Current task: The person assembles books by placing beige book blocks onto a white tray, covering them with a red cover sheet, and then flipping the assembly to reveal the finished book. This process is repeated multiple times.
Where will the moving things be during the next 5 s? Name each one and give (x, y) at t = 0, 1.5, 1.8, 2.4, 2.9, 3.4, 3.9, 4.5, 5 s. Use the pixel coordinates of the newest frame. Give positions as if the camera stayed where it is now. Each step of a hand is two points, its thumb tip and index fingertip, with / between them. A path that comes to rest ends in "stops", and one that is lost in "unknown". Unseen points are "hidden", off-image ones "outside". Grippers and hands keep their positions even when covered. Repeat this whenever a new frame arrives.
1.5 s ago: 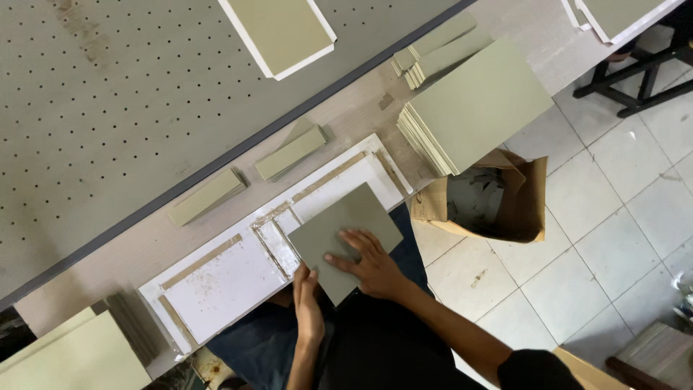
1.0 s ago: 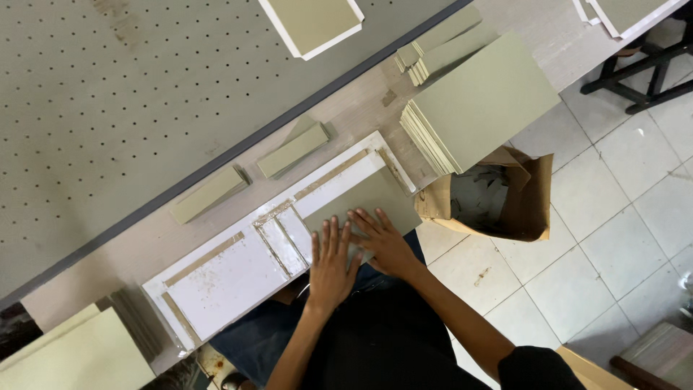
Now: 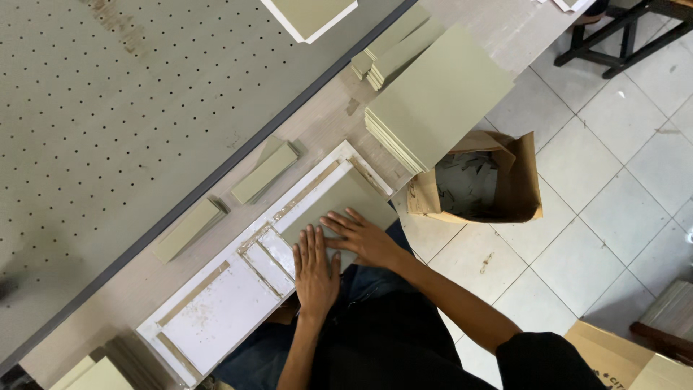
large beige cardboard panel: (441, 95) (441, 95) (441, 95) (445, 155) (245, 318) (224, 323) stops
left hand: (339, 255)/(320, 228) (332, 246)/(313, 220) (334, 243)/(308, 218) (329, 255)/(293, 225) (264, 304)/(231, 290) (243, 307)/(208, 297) (248, 309)/(215, 296) (243, 303)/(210, 290) (234, 291)/(199, 283)
right hand: (352, 263)/(319, 241) (330, 246)/(316, 218) (397, 182)/(407, 154) (434, 228)/(443, 222) (294, 315)/(288, 292) (301, 296)/(293, 284) (287, 211)/(283, 197) (277, 179)/(268, 156) (288, 175)/(278, 155)

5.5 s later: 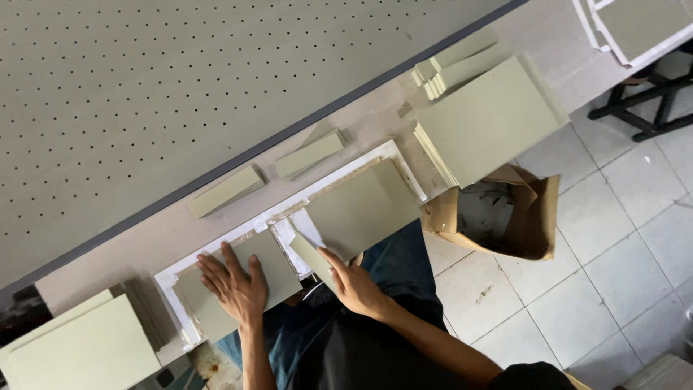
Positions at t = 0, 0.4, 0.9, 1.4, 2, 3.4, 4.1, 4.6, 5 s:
large beige cardboard panel: (238, 282) (237, 284) (232, 295) stops
narrow beige spine strip: (313, 259) (312, 257) (292, 264) (289, 255) (290, 255) (290, 258) stops
left hand: (257, 258)/(224, 243) (254, 259)/(221, 244) (251, 260)/(217, 248) (253, 258)/(215, 247) (262, 254)/(244, 234) (291, 246)/(280, 224) (290, 246)/(270, 223) (244, 258)/(213, 243) (243, 258)/(211, 244)
right hand: (335, 270)/(319, 247) (332, 273)/(317, 251) (314, 274)/(293, 253) (309, 272)/(290, 243) (311, 270)/(291, 242) (302, 249)/(304, 225) (310, 235)/(305, 204) (332, 205)/(338, 174) (334, 204)/(336, 173)

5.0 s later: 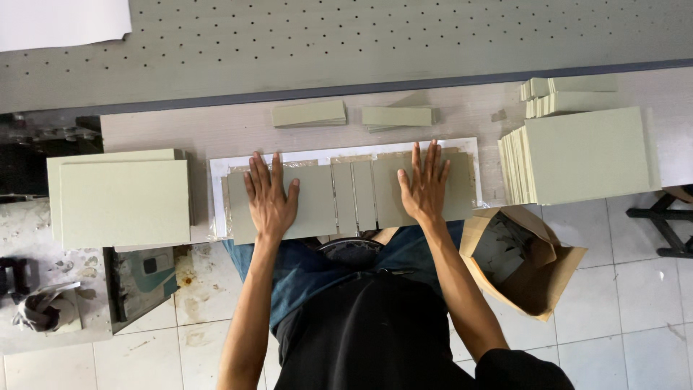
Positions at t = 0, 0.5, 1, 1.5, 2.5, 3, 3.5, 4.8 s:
red cover sheet with white back: (49, 22) (49, 22) (49, 22) (49, 22) (234, 114) (466, 203) (408, 179) (351, 203)
left hand: (297, 181)/(275, 155) (296, 183)/(269, 154) (285, 131)/(258, 88) (256, 39)/(230, 11) (294, 142)/(191, 110) (266, 151)/(268, 123) (243, 159)/(213, 157) (223, 206)/(229, 176)
right hand: (399, 171)/(415, 144) (403, 172)/(419, 142) (405, 170)/(422, 142) (404, 168)/(423, 138) (336, 144)/(310, 124) unknown

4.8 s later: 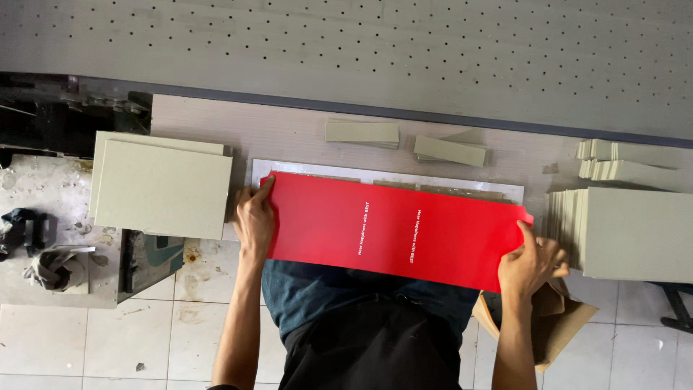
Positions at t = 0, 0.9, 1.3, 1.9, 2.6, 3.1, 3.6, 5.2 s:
red cover sheet with white back: (392, 231) (394, 225) (401, 225) (401, 226) (397, 233) (397, 231) (401, 236) outside
left hand: (258, 205)/(271, 177) (262, 196)/(270, 181) (261, 195)/(270, 178) (277, 194)/(272, 178) (309, 198)/(299, 173) (376, 212)/(384, 190) (358, 206)/(365, 183) unknown
right hand: (524, 256)/(519, 225) (513, 235)/(511, 205) (512, 237)/(513, 202) (510, 231)/(513, 203) (484, 222)/(507, 203) (376, 261)/(391, 228) (359, 221)/(377, 185) (516, 61)/(516, 64)

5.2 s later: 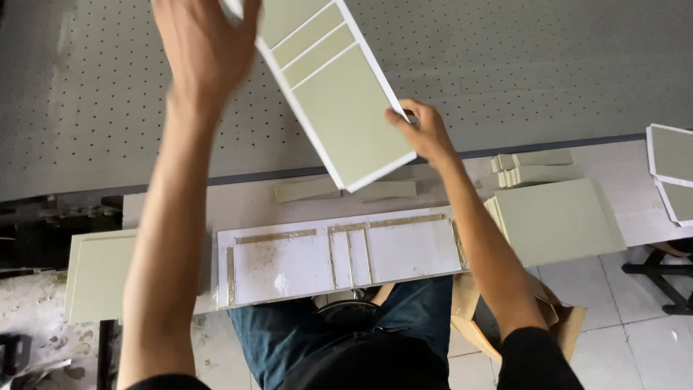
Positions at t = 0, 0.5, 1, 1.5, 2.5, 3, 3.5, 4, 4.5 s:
large beige cardboard panel: (349, 117) (572, 160) stops
large beige cardboard panel: (290, 13) (315, 59) hidden hidden hidden hidden hidden hidden hidden
narrow beige spine strip: (307, 35) (338, 87) (338, 87) hidden hidden hidden hidden hidden hidden
narrow beige spine strip: (318, 55) (346, 99) (346, 99) (346, 99) hidden hidden hidden hidden hidden
red cover sheet with white back: (313, 46) (569, 161) stops
large beige cardboard panel: (554, 221) (550, 223) (518, 261) (392, 275) (413, 255) stops
large beige cardboard panel: (106, 277) (133, 285) (145, 288) (279, 285) (280, 284) (282, 278) stops
right hand: (390, 115)/(396, 116) (488, 245)/(523, 219) (588, 290)/(601, 281) (371, 306)/(374, 270) (371, 268)/(388, 240) (371, 269)/(387, 239) (371, 260)/(382, 232) (377, 233)/(380, 205) (395, 203)/(396, 184)

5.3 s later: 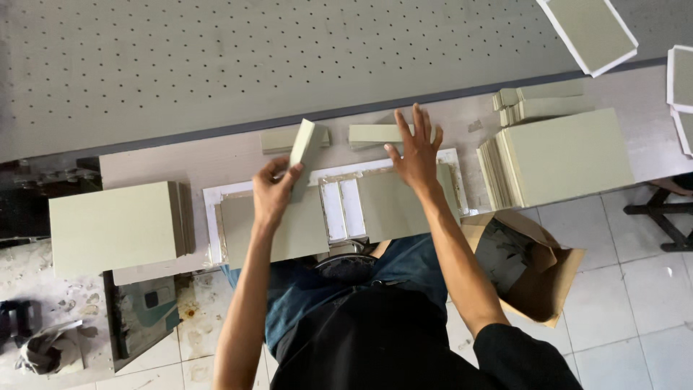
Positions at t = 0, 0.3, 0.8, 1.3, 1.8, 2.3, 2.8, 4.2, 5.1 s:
narrow beige spine strip: (302, 155) (328, 168) (359, 206) (333, 212) stops
narrow beige spine strip: hidden hidden (315, 198) (301, 160) (288, 197) (308, 208) (357, 218) (354, 213) (354, 213)
left hand: (303, 166)/(296, 161) (324, 178)/(321, 176) (312, 195)/(309, 206) (293, 158)/(297, 171) (280, 198)/(286, 210) (302, 204)/(304, 212) (361, 230)/(362, 207) (330, 201)/(318, 173) (321, 85)/(310, 51)
right hand: (388, 148)/(394, 116) (330, 186)/(336, 186) (359, 219)/(363, 213) (320, 227)/(330, 198) (327, 245)/(323, 219) (328, 225)/(333, 193) (361, 245)/(371, 213) (383, 201)/(400, 171) (396, 187)/(423, 159)

